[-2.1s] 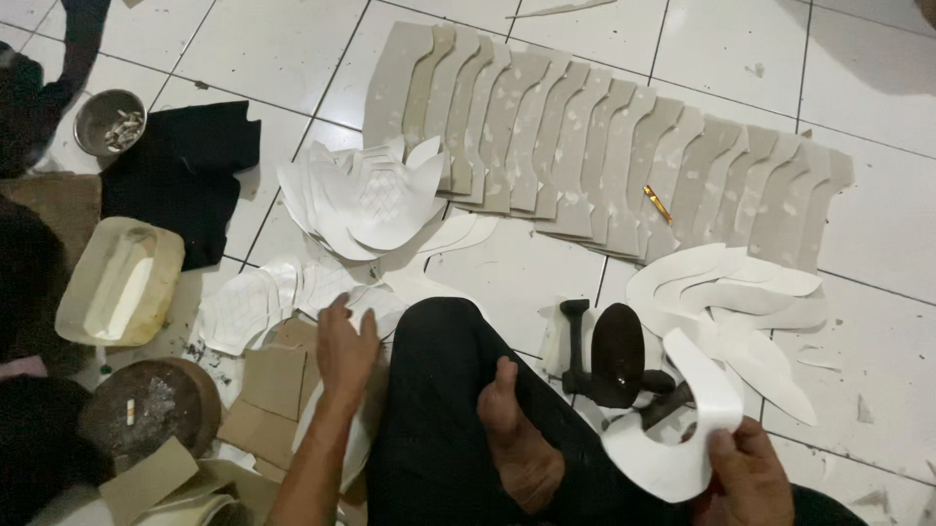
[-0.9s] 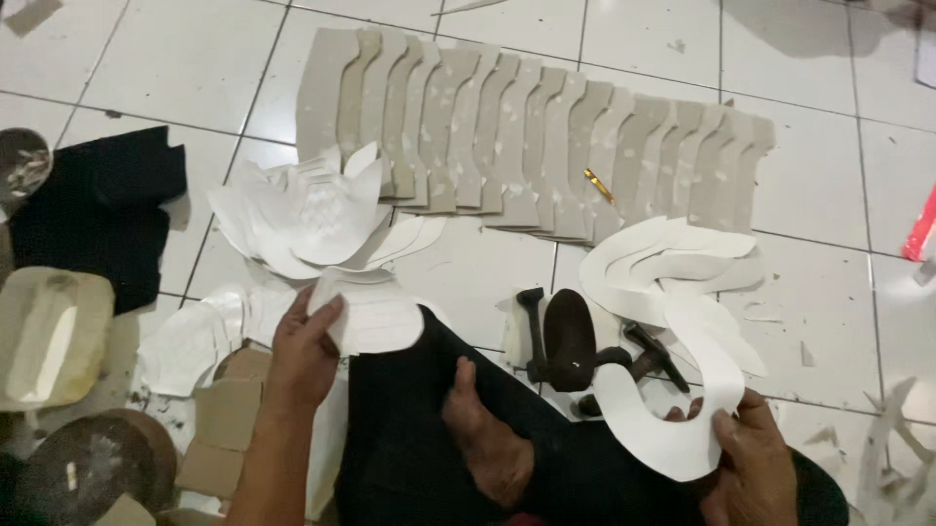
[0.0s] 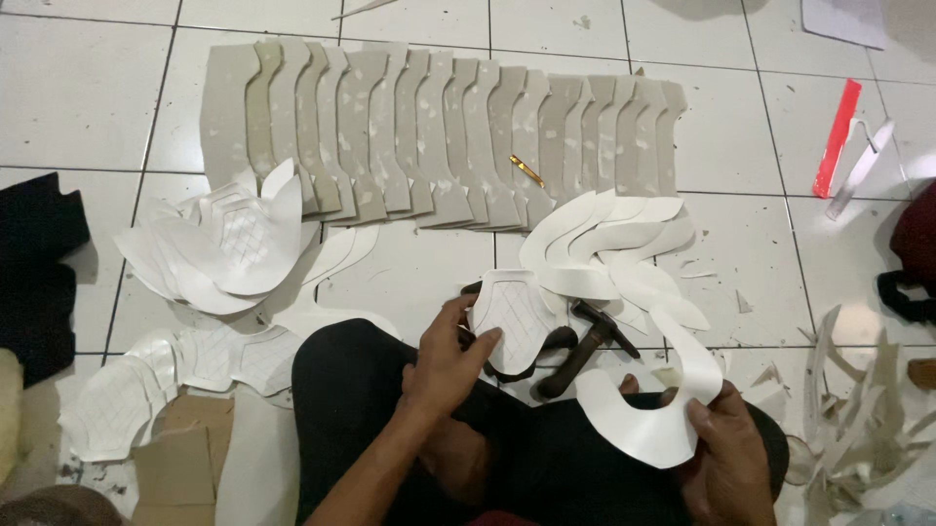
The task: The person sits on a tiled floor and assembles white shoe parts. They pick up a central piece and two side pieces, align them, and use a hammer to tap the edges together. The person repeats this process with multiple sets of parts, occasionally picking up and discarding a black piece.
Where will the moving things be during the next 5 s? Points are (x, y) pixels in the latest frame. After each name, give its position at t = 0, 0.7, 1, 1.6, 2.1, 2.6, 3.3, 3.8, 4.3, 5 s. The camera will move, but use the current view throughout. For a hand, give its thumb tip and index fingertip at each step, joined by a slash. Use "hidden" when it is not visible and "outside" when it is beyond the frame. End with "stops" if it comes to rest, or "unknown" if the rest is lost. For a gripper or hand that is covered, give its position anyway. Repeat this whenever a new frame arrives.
white U-shaped shoe piece: (661, 435) (661, 416) (638, 440) (550, 440) (520, 390) (513, 386) stops
left hand: (493, 333)/(478, 300) (472, 329)/(460, 316) (579, 429)/(607, 433) (525, 438)/(536, 389) (492, 383)/(492, 363) (487, 377)/(489, 356) stops
right hand: (688, 403)/(695, 375) (688, 397)/(704, 352) (668, 438)/(681, 404) (576, 435)/(575, 393) (547, 383)/(541, 360) (538, 376)/(534, 353) stops

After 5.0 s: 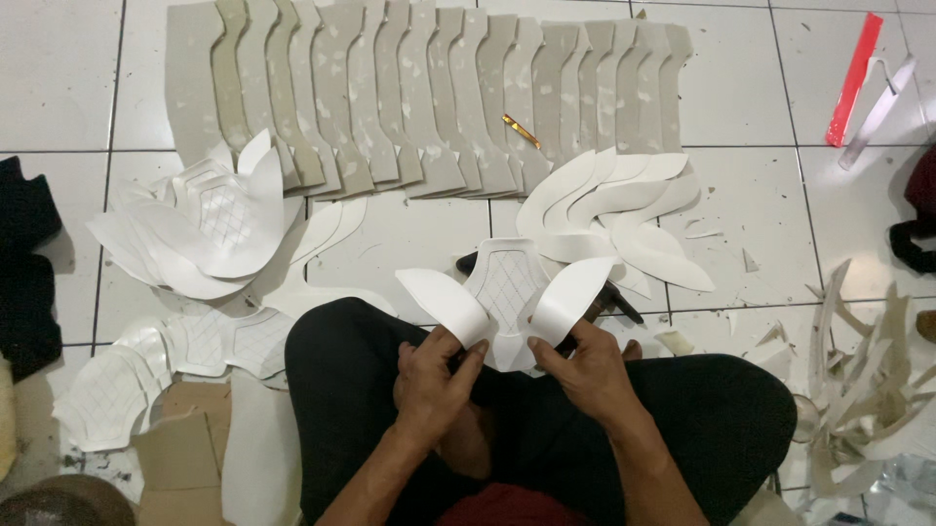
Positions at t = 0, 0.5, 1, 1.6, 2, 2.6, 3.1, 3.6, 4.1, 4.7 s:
white U-shaped shoe piece: (509, 355) (507, 352) (528, 345) (530, 342) (535, 333) stops
left hand: (482, 350)/(482, 333) (481, 347)/(460, 327) (512, 366)/(515, 338) (508, 372)/(517, 338) (542, 375)/(527, 332) (523, 364)/(524, 327) (526, 359)/(525, 326) (526, 355)/(531, 316) stops
right hand: (534, 342)/(533, 324) (532, 341)/(534, 327) (531, 340)/(542, 340) (545, 328)/(550, 322) (543, 323)/(554, 323) (550, 312)/(559, 303) (547, 311)/(564, 311) (546, 305)/(555, 286) (543, 295)/(554, 303) (542, 288)/(548, 296)

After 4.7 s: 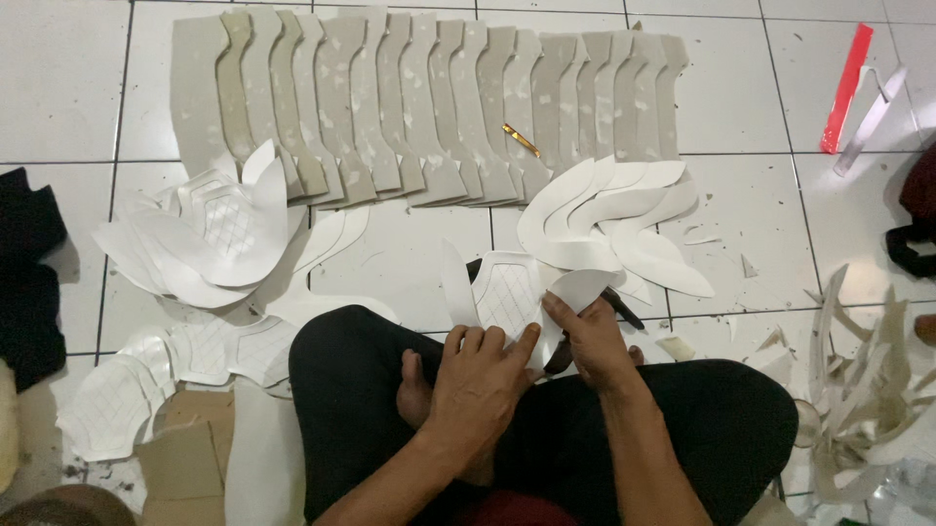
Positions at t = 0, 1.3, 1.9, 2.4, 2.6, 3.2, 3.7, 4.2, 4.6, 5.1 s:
white U-shaped shoe piece: (543, 345) (534, 321) (495, 345) (486, 341) (487, 341) (490, 339) (512, 353) (499, 365) (499, 375) (511, 372)
left hand: (537, 367)/(532, 325) (474, 327)/(473, 317) (474, 308)/(469, 307) (473, 294)/(468, 282) (472, 294)/(467, 283) (475, 290)/(468, 284) (471, 297)/(456, 296) (471, 293)/(457, 290) (482, 305)/(467, 303) (479, 310)/(469, 310)
right hand: (545, 296)/(551, 304) (515, 373)/(499, 330) (498, 368)/(497, 329) (478, 360)/(487, 306) (482, 359)/(489, 307) (477, 356)/(483, 292) (539, 306)/(561, 281) (544, 309)/(548, 296) (546, 301)/(543, 299) (546, 289)/(544, 290)

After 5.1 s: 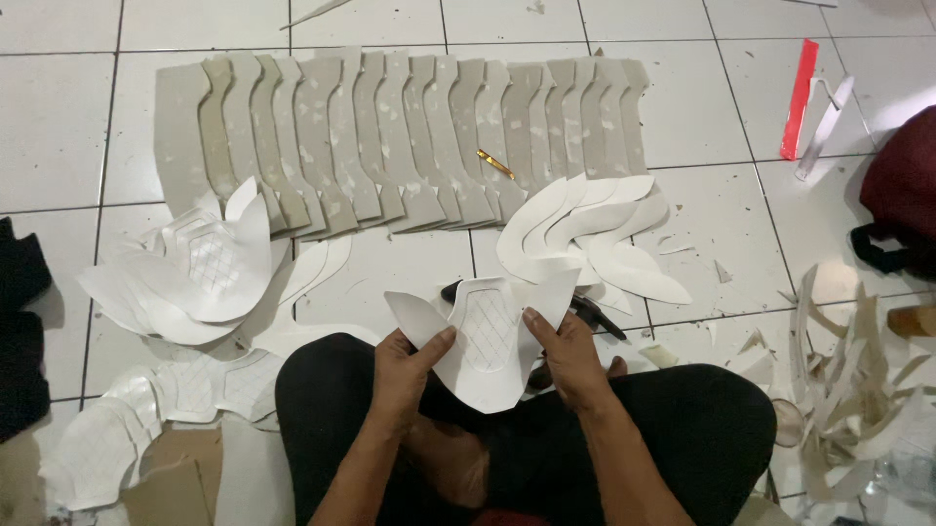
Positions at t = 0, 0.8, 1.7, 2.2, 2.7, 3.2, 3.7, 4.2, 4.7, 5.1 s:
white U-shaped shoe piece: (490, 390) (488, 391) (488, 384) (487, 385) (488, 385) (488, 386) (499, 382) (492, 435) outside (544, 488)
left hand: (455, 331)/(447, 332) (451, 327)/(445, 328) (435, 325)/(440, 320) (440, 325)/(441, 316) (449, 332)/(439, 322) (447, 333)/(436, 322) (489, 319)/(491, 298) (500, 323)/(500, 294) (501, 326)/(499, 293) (461, 323)/(442, 317)
right hand: (519, 307)/(518, 307) (524, 311)/(519, 311) (530, 312)/(525, 308) (520, 316)/(522, 304) (532, 309)/(528, 299) (527, 316)/(528, 304) (524, 320)/(531, 306) (520, 429)/(486, 441) (476, 495)/(474, 490) (541, 482)/(534, 424)

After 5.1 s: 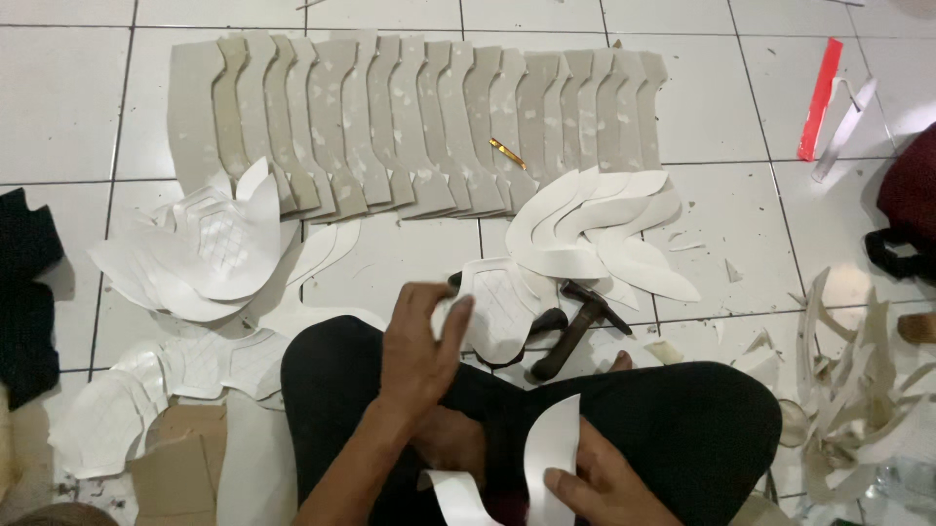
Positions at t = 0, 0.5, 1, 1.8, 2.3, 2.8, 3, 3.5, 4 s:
white U-shaped shoe piece: (547, 475) (525, 513) (515, 419) (509, 364) (503, 366) stops
left hand: (470, 307)/(452, 300) (490, 485)/(517, 454) (489, 394)/(486, 374) (490, 350)/(473, 345) (477, 340)/(472, 343) (479, 347)/(472, 336) stops
right hand: (545, 468)/(538, 411) (578, 458)/(566, 426) (539, 392)/(540, 378) (523, 342)/(531, 332) (526, 347)/(531, 345) (529, 337)/(534, 338) (527, 332)/(532, 326) (530, 335)/(532, 322) (526, 332)/(529, 319)

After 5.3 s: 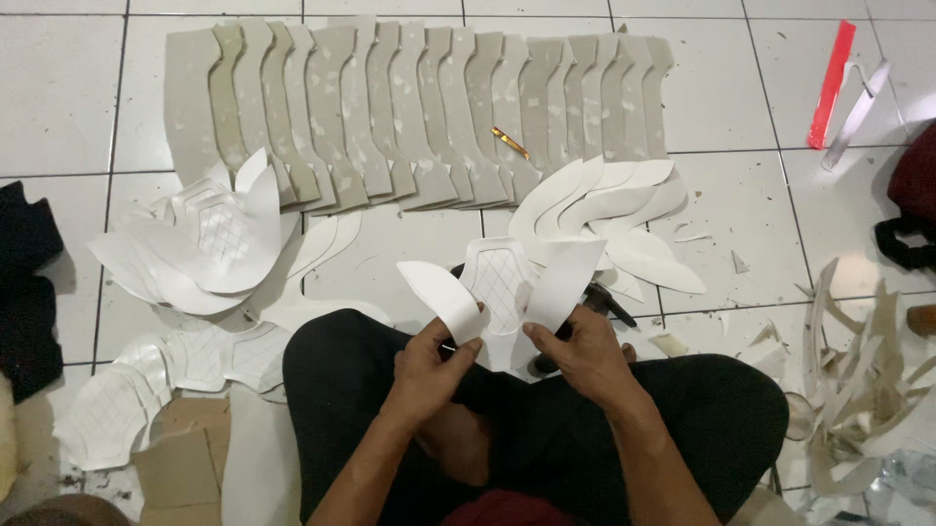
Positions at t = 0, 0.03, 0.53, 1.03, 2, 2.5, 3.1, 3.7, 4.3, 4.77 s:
white U-shaped shoe piece: (502, 354) (501, 354) (506, 355) (502, 353) (522, 338) stops
left hand: (479, 337)/(470, 325) (479, 337)/(470, 324) (497, 336)/(476, 334) (473, 334)/(416, 302) (477, 365)/(494, 336) (506, 361)/(508, 330) (505, 356)/(509, 327) (501, 350)/(510, 331) (507, 345)/(518, 312) (510, 348)/(514, 320)
right hand: (530, 323)/(534, 309) (530, 324)/(534, 311) (529, 323)/(532, 310) (528, 325)/(527, 318) (532, 329)/(538, 323) (528, 318)/(530, 316) (538, 310)/(547, 315) (536, 302)/(547, 314) (533, 301)/(532, 305) (526, 296)/(530, 312)

